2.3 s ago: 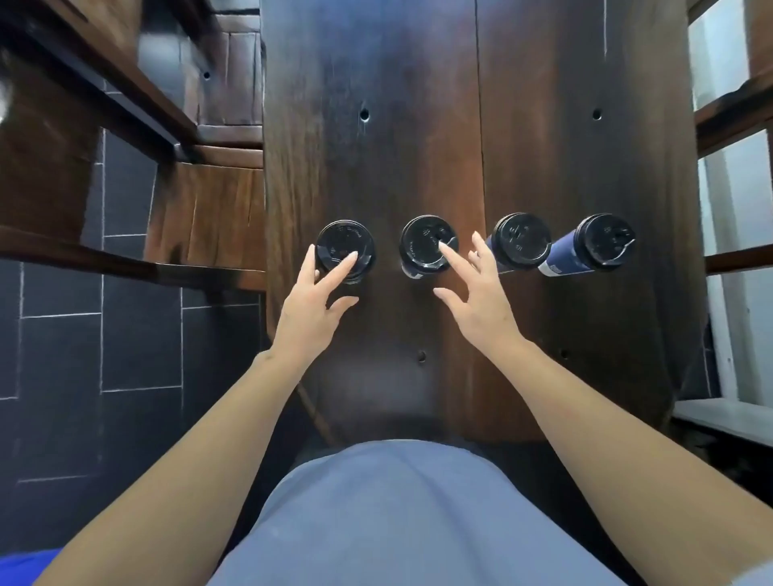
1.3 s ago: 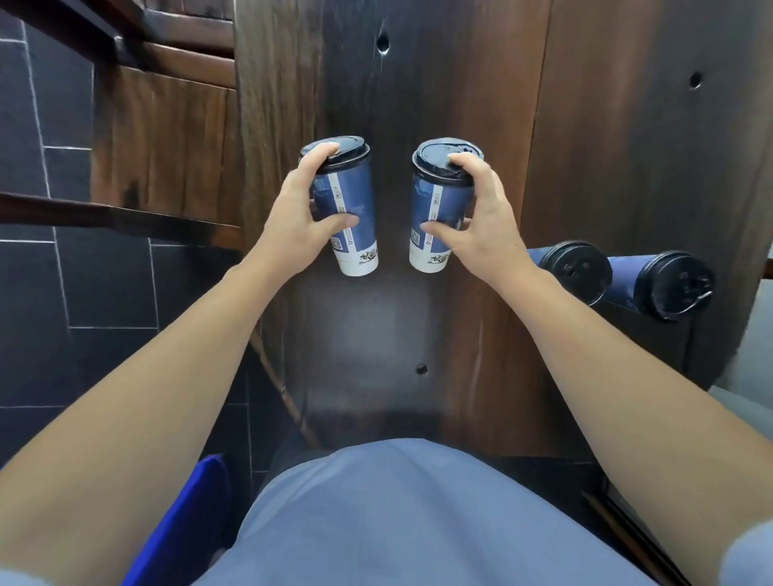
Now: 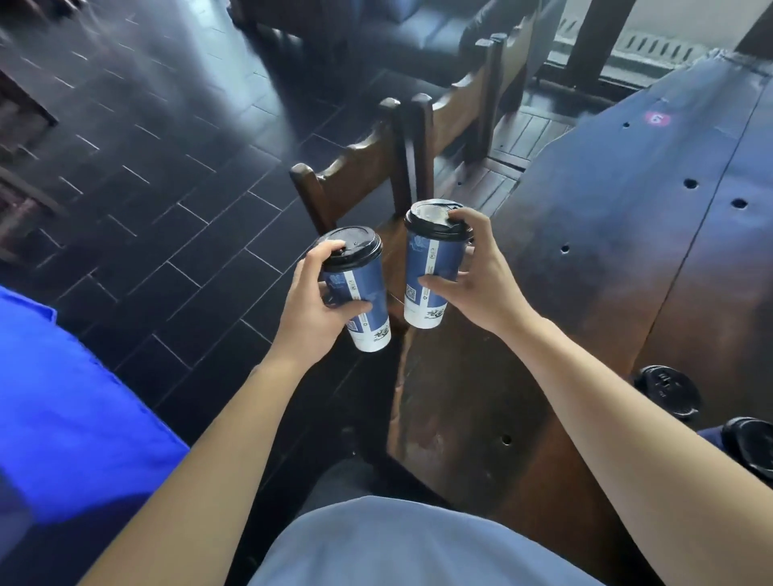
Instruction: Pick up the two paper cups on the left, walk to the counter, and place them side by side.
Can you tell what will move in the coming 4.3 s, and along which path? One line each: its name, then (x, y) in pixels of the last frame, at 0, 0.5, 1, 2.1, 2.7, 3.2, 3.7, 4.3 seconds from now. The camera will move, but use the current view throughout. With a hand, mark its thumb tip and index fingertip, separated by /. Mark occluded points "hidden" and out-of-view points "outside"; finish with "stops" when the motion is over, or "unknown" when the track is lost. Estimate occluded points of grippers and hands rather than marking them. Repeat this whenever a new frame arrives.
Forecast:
blue paper cup with black lid: (360, 290) (149, 275) outside outside outside outside outside outside
blue paper cup with black lid: (432, 265) (186, 242) (7, 227) outside outside outside outside outside
left hand: (365, 307)/(343, 247) (164, 288)/(118, 229) (9, 276)/outside outside outside outside outside outside
right hand: (424, 280)/(448, 216) (195, 259)/(186, 192) (41, 245)/outside outside outside outside outside outside

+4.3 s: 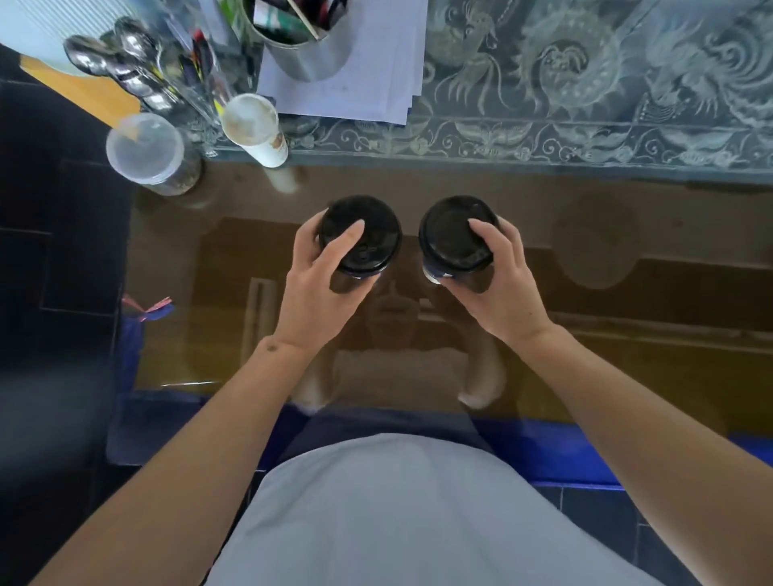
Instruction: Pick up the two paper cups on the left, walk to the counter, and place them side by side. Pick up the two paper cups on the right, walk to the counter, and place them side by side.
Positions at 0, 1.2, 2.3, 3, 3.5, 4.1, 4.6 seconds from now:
blue paper cup with black lid: (457, 240) (461, 256) stops
left hand: (371, 274)/(359, 224) (274, 446)/(223, 397) outside outside outside outside outside
right hand: (445, 279)/(470, 225) (360, 426)/(356, 384) outside outside outside outside outside

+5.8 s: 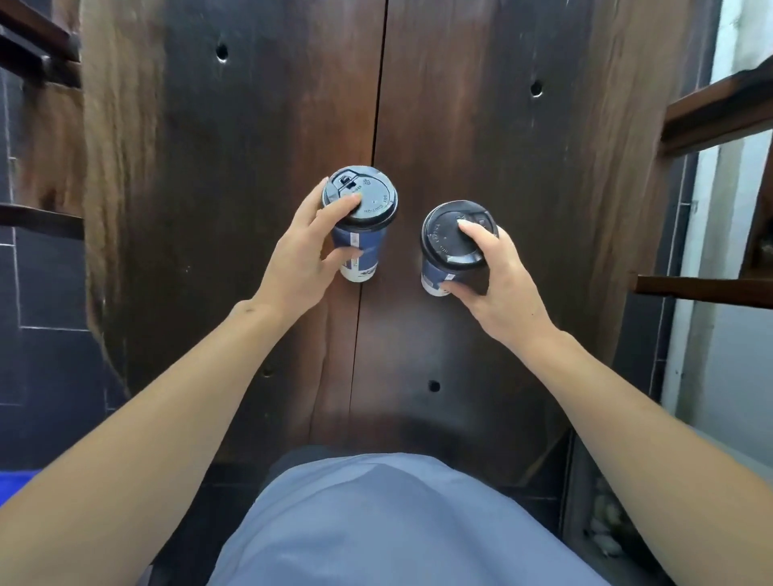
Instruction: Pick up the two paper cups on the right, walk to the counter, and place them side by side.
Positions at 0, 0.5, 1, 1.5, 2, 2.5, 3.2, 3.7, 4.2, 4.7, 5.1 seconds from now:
blue paper cup with black lid: (360, 222) (362, 211) (348, 223) (202, 436) outside outside outside outside outside outside outside
blue paper cup with black lid: (454, 246) (449, 231) (473, 236) (349, 382) outside outside outside outside outside outside outside
left hand: (347, 254)/(349, 201) (364, 229)/(352, 175) (356, 256)/(323, 183) (242, 497)/(106, 466) outside outside outside outside outside outside outside
right hand: (446, 284)/(464, 224) (439, 264)/(459, 200) (458, 277)/(498, 201) (355, 424)/(363, 375) outside outside outside outside outside outside outside

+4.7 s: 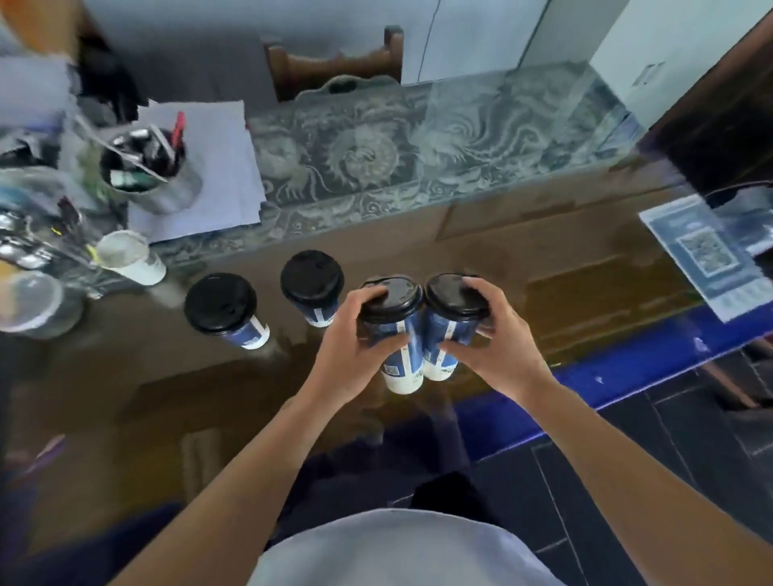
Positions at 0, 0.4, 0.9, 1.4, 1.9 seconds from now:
blue paper cup with black lid: (396, 333) (438, 288) (408, 252) stops
blue paper cup with black lid: (451, 325) (485, 270) (477, 228) (462, 229) (469, 234)
left hand: (403, 335)/(387, 291) (449, 302)/(427, 256) (423, 270)/(401, 231) (419, 271)/(405, 233) (422, 273)/(408, 236)
right hand: (443, 348)/(462, 284) (484, 296)/(483, 235) (479, 255)/(478, 205) (464, 258)/(464, 216) (468, 263)/(473, 219)

